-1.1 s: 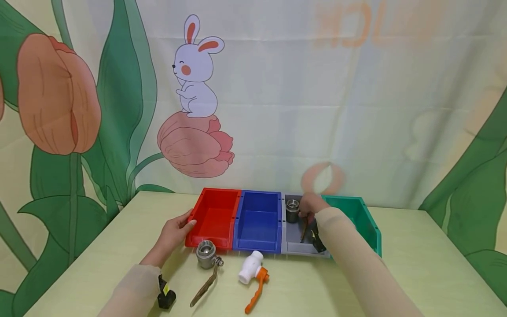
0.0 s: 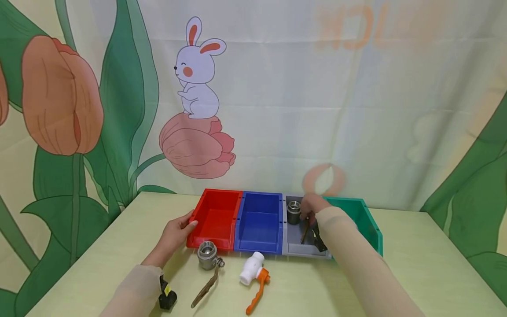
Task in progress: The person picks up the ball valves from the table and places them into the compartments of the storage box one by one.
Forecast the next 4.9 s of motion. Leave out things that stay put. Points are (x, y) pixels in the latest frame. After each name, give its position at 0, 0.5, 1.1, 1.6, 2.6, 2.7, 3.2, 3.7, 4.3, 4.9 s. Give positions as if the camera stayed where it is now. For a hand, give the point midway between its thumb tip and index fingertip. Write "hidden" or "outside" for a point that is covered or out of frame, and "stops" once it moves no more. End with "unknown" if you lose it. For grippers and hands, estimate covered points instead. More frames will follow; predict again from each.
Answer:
right hand: (293, 212) (293, 207) (291, 204) (292, 207) (284, 229) (282, 233) (274, 248) (265, 258) (259, 263) (256, 267)

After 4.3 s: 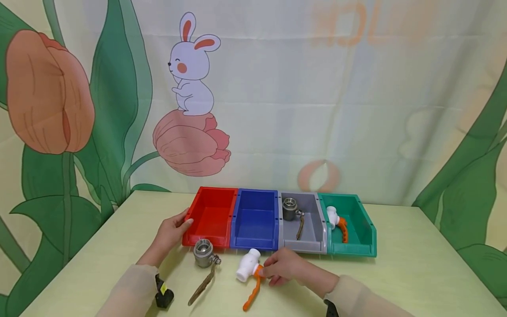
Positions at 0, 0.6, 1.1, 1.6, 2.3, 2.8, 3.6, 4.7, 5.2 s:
white plastic ball valve with orange handle: (250, 267) (250, 267) (249, 267) (249, 267) (251, 266) (251, 265) (253, 245) (253, 208) (254, 201)
right hand: (255, 260) (252, 265) (251, 263) (250, 264) (250, 264) (251, 264) (254, 245) (254, 211) (254, 203)

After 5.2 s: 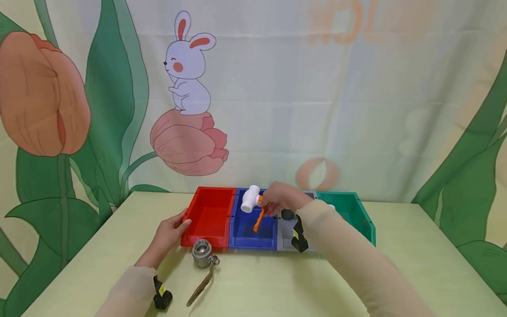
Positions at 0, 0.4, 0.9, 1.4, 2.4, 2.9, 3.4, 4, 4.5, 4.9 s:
white plastic ball valve with orange handle: (253, 200) (253, 199) (255, 200) (252, 202) (249, 205) (248, 207) (247, 209) stops

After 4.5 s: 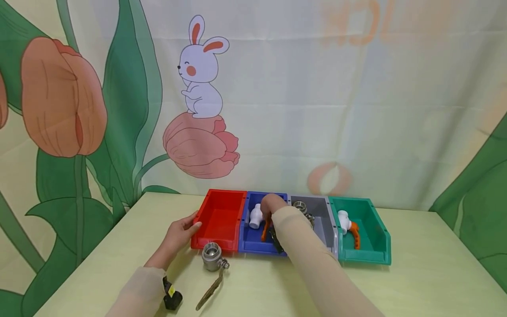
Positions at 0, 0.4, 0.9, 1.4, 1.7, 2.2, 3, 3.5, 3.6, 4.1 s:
right hand: (259, 212) (260, 216) (259, 214) (260, 206) (260, 201) (261, 200) (255, 219) (240, 239) (237, 242) (224, 256)

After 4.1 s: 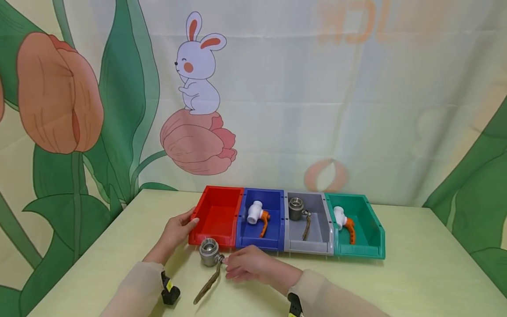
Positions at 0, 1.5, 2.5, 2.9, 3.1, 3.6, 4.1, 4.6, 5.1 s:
silver metal ball valve with brown handle: (211, 254) (209, 255) (209, 253) (210, 246) (212, 242) (211, 225) (212, 203) (213, 193) (216, 188)
right hand: (222, 251) (213, 255) (212, 252) (214, 246) (217, 242) (216, 225) (217, 206) (218, 196) (220, 190)

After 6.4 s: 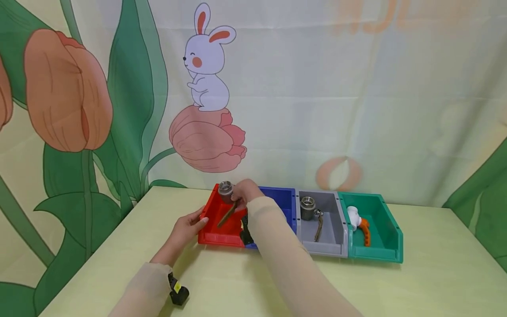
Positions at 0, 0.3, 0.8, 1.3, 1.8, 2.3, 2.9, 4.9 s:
silver metal ball valve with brown handle: (227, 192) (227, 193) (225, 194) (224, 196) (222, 197) (222, 199) hidden (228, 205)

